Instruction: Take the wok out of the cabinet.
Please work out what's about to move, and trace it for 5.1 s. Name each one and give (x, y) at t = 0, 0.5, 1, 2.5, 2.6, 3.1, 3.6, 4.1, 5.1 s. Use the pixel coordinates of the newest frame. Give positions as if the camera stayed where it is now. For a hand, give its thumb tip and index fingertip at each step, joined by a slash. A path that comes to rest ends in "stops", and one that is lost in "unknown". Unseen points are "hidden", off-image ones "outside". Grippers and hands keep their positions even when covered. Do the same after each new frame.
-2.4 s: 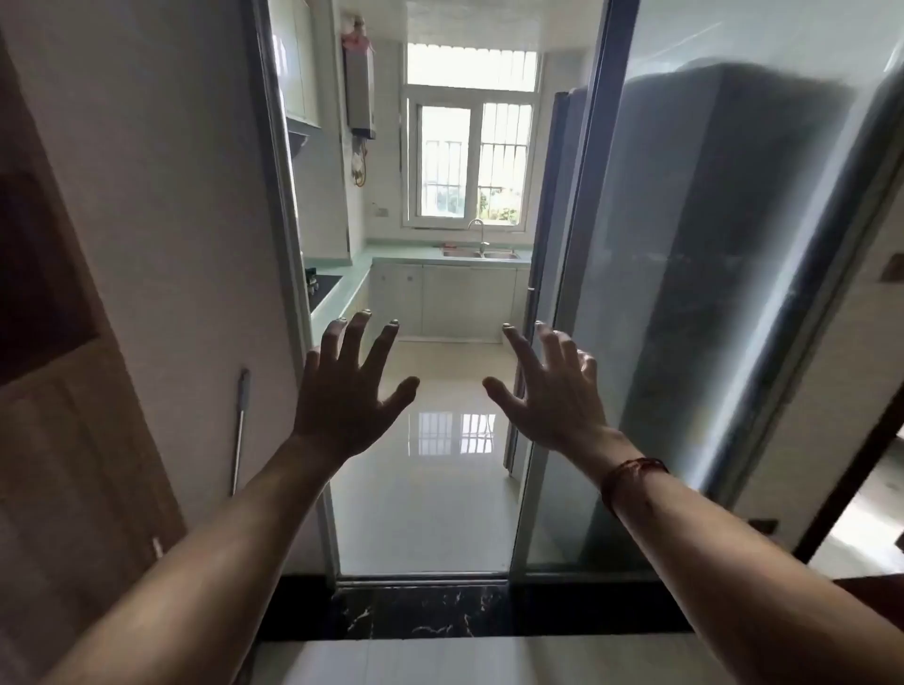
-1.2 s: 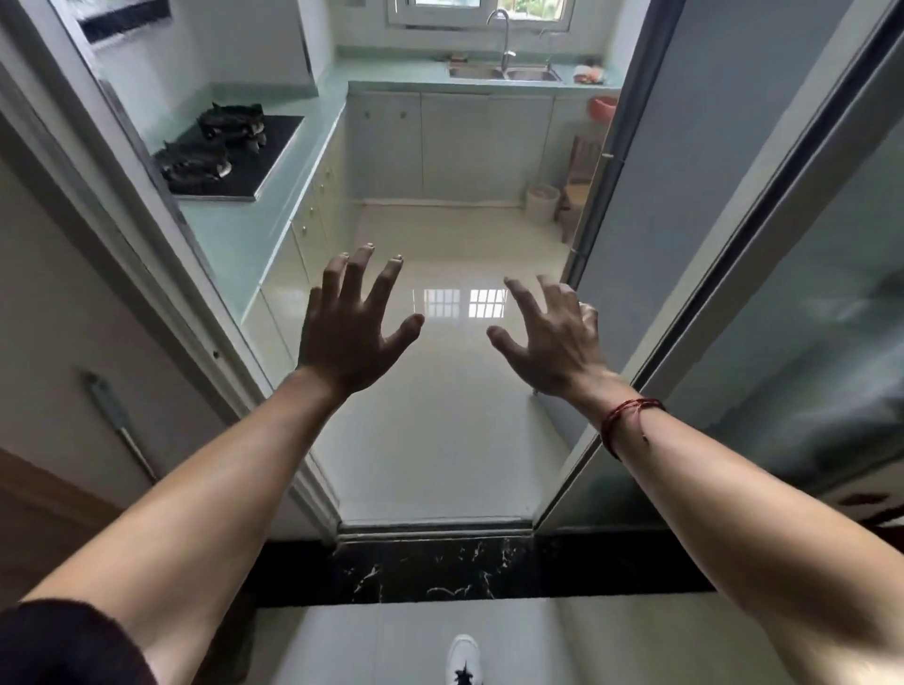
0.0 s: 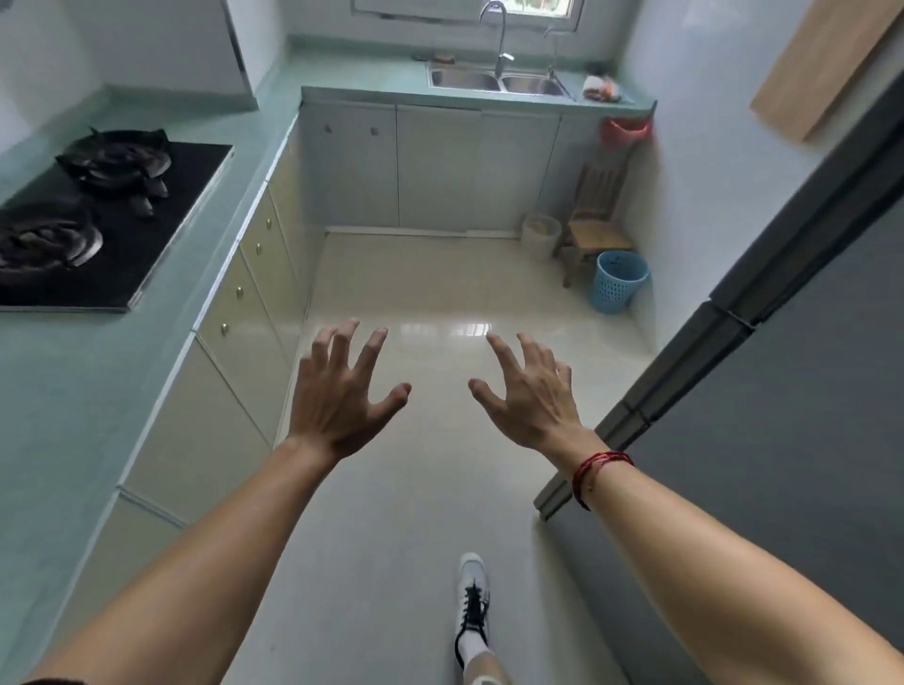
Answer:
pale green cabinet door: (198, 438) (198, 438) (198, 438) (198, 438) (198, 438) (199, 450) (209, 434) (241, 427) (277, 373)
left hand: (401, 386)/(376, 338) (422, 256)/(397, 234) (341, 215)/(312, 204) (172, 394)/(155, 418) (162, 413)/(158, 423) (131, 457)/(121, 456) (145, 459)/(144, 460) (249, 431)/(254, 432) (332, 323)/(314, 333)
right hand: (475, 379)/(493, 332) (471, 253)/(478, 224) (381, 205)/(378, 179) (202, 353)/(168, 346) (189, 371)/(170, 368) (166, 407)/(160, 417) (177, 409)/(169, 410) (236, 389)/(221, 392) (304, 312)/(299, 325)

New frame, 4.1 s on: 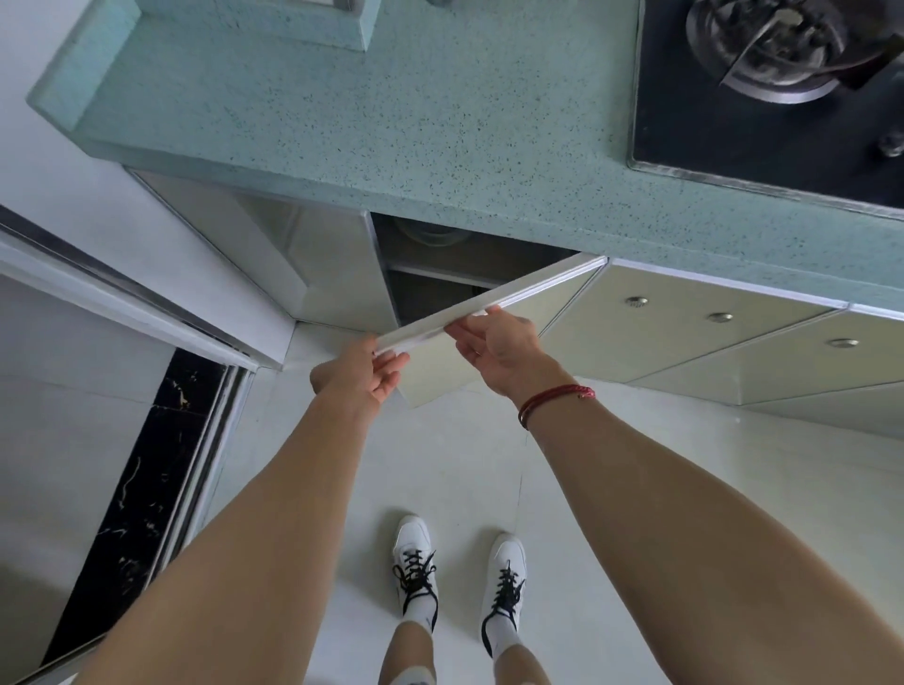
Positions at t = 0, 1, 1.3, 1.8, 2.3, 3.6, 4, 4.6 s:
black wok with long handle: hidden (478, 295) (478, 295) (478, 295) (478, 295) (457, 252) (462, 259) (453, 304)
pale green cabinet door: (477, 332) (598, 393) (593, 397) (614, 466) stops
left hand: (384, 348)/(380, 356) (595, 496)/(583, 453) (519, 458)/(507, 425) (391, 396)/(376, 364) (425, 369)/(414, 346) (470, 279)/(472, 284) (478, 298)/(479, 296) (467, 355)/(466, 353)
right hand: (466, 326)/(477, 307) (634, 436)/(608, 424) (623, 430)/(632, 388) (480, 404)/(505, 349) (454, 365)/(473, 334) (467, 287)/(471, 290) (470, 304)/(467, 311) (456, 359)/(454, 365)

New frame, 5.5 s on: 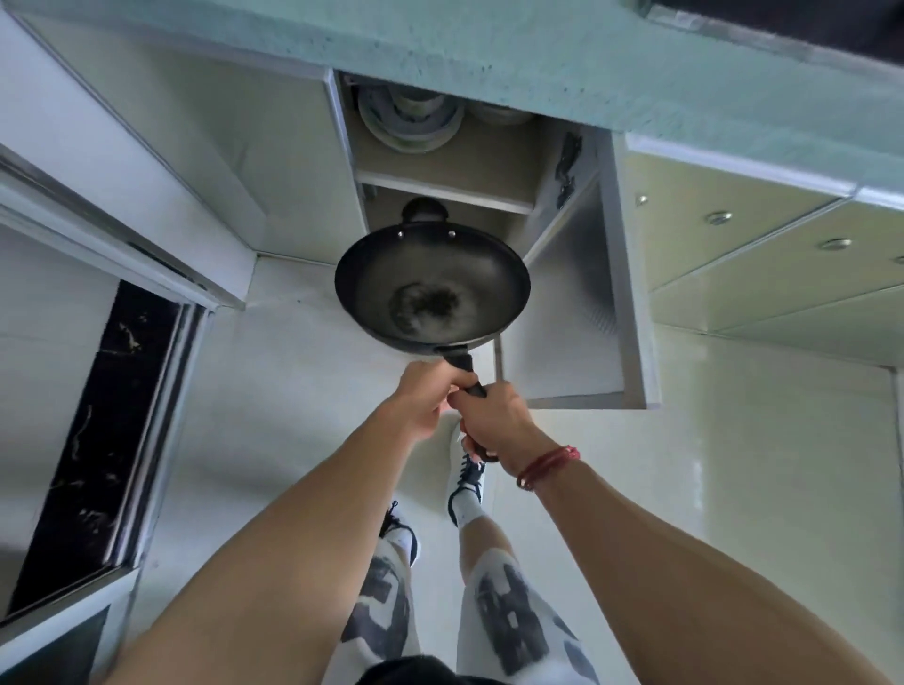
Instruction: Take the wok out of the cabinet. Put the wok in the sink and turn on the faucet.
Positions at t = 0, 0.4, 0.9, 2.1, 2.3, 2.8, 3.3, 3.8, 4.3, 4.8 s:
black wok with long handle: (432, 287) (415, 349) (388, 499) hidden hidden outside outside outside outside outside
pale green cabinet door: (582, 290) (582, 290) (582, 290) (582, 290) (582, 290) (541, 287) (545, 288) (509, 255) (462, 229) (469, 222)
left hand: (480, 384)/(474, 377) (501, 459)/(479, 444) (612, 617)/(577, 583) outside outside (675, 335)/(625, 316) (655, 354)/(637, 327) (501, 318)/(475, 318) (389, 147)/(378, 159) (396, 152)/(393, 164)
right hand: (460, 400)/(459, 412) (485, 486)/(488, 496) outside outside outside outside (862, 244)/(853, 256) (767, 165)/(771, 162) (710, 134)/(706, 145) (767, 126)/(764, 144)

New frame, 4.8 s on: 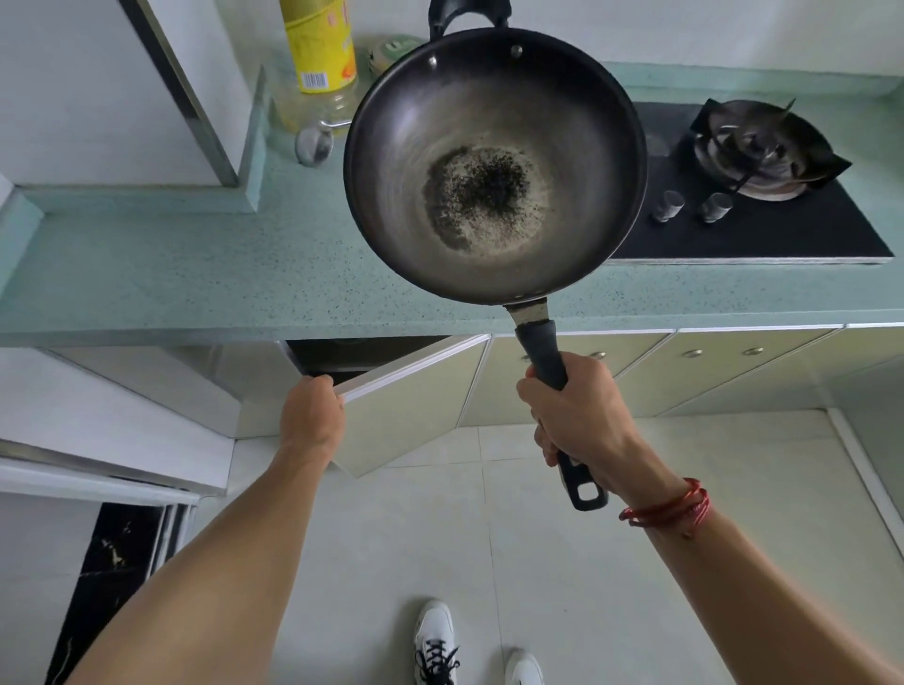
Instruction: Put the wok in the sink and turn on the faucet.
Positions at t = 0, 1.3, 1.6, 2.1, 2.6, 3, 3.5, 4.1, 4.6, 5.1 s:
black wok with long handle: (496, 167) (765, 177) outside outside outside outside outside outside outside outside
left hand: (330, 396)/(328, 407) (743, 397)/(731, 399) outside outside outside outside outside outside outside outside
right hand: (532, 393)/(538, 396) (762, 455)/(766, 460) outside outside outside outside outside outside outside outside

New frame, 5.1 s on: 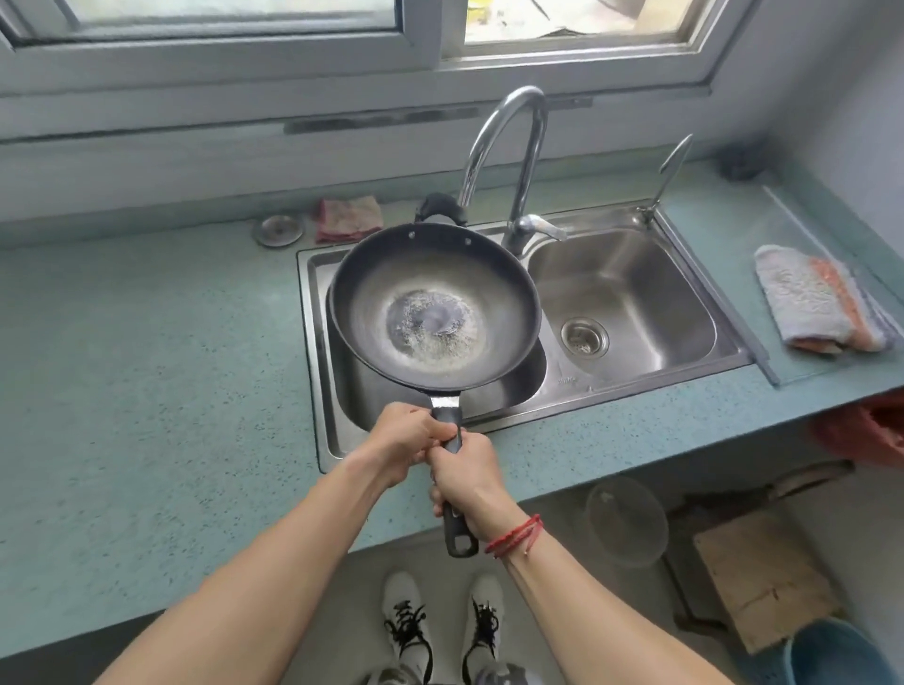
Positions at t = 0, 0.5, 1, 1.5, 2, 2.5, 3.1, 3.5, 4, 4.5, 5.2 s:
black wok with long handle: (434, 306) (442, 312) (445, 334) (428, 325) stops
left hand: (452, 439)/(430, 426) (429, 441)/(424, 422) (383, 450)/(383, 437) (372, 430)/(361, 438) (357, 427)/(348, 425) (352, 421)/(340, 425) (389, 372)/(378, 357) (426, 298)/(410, 286) (445, 269)/(430, 257) (450, 279)/(423, 256) (442, 289)/(408, 260)
right hand: (433, 453)/(424, 459) (400, 444)/(395, 454) (358, 445)/(351, 452) (344, 437)/(338, 444) (326, 446)/(338, 455) (340, 437)/(364, 440) (414, 355)/(423, 354) (499, 268)/(498, 275) (540, 233)/(543, 242) (561, 241)/(558, 243) (560, 238)/(559, 236)

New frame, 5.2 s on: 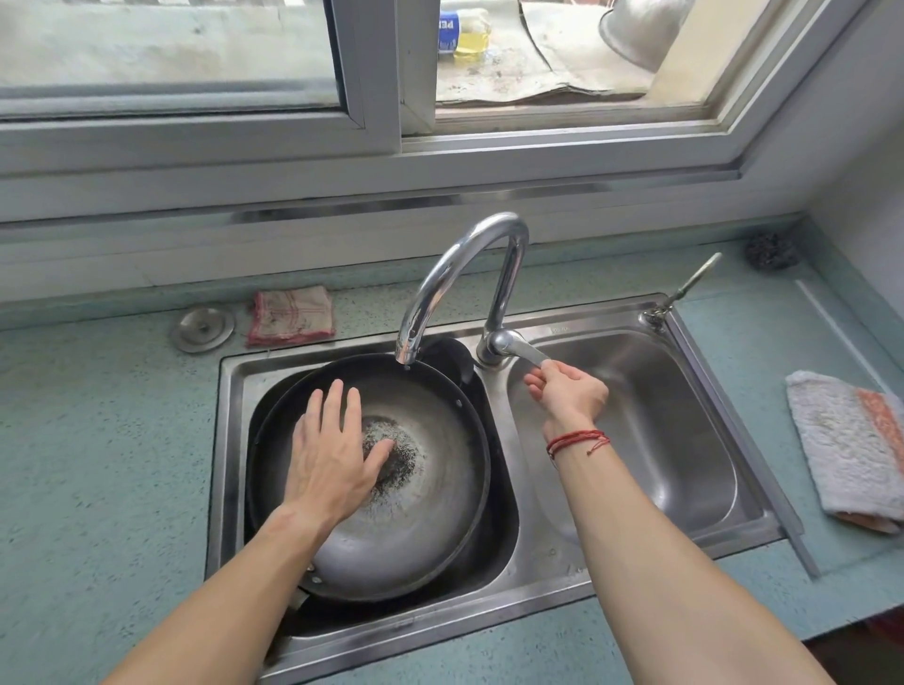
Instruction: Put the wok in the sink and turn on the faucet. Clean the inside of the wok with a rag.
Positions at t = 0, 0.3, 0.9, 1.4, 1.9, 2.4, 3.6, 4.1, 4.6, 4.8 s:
small pink rag with red edging: (291, 315) (291, 315) (291, 315) (291, 315) (291, 315) (288, 313) (342, 455) (372, 455) (387, 478) (391, 483)
left hand: (387, 438)/(348, 392) (383, 437)/(345, 392) (381, 430)/(346, 386) (375, 425)/(341, 382) (352, 356)/(334, 329) (342, 338)/(318, 314) (339, 432)/(331, 433) (289, 565)/(265, 561) (306, 595)/(284, 586) (302, 591)/(285, 583)
right hand: (545, 365)/(543, 364) (544, 364)/(543, 364) (543, 361)/(542, 362) (527, 368)/(527, 376) (457, 408)/(448, 419) (441, 409)/(430, 421) (341, 478)/(331, 435) (381, 462)/(357, 448) (383, 505)/(376, 485) (385, 518)/(371, 476)

